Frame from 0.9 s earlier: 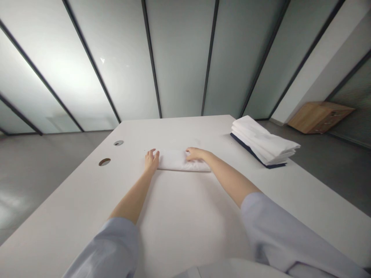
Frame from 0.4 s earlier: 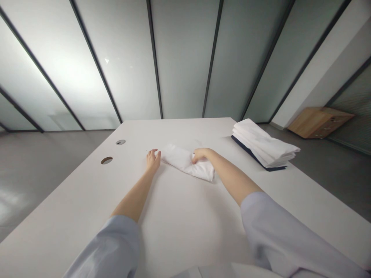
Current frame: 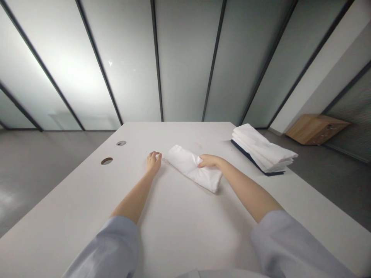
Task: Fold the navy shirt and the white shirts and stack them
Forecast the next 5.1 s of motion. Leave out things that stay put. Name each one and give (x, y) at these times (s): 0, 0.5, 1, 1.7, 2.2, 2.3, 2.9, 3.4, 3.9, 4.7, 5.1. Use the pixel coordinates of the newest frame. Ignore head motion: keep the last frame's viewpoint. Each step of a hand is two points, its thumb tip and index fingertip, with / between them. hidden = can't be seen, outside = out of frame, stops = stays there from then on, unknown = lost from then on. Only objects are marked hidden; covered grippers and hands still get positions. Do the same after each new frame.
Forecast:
folded white shirt: (194, 168) (227, 164) (251, 149) (255, 139) (264, 139) stops
left hand: (159, 155)/(161, 154) (160, 156)/(161, 155) (162, 157)/(162, 155) (163, 159)/(162, 156) (163, 159)/(163, 155) (164, 160)/(163, 155) (171, 164)/(165, 157) (174, 167)/(167, 157) (175, 167)/(167, 158) (174, 167)/(166, 158) (171, 167)/(166, 160)
right hand: (199, 168)/(198, 166) (232, 163)/(230, 160) (253, 137)/(256, 143) (259, 139)/(267, 137) (264, 126)/(271, 123) (259, 123)/(264, 119) (196, 162)/(197, 156) (192, 166)/(197, 157) stops

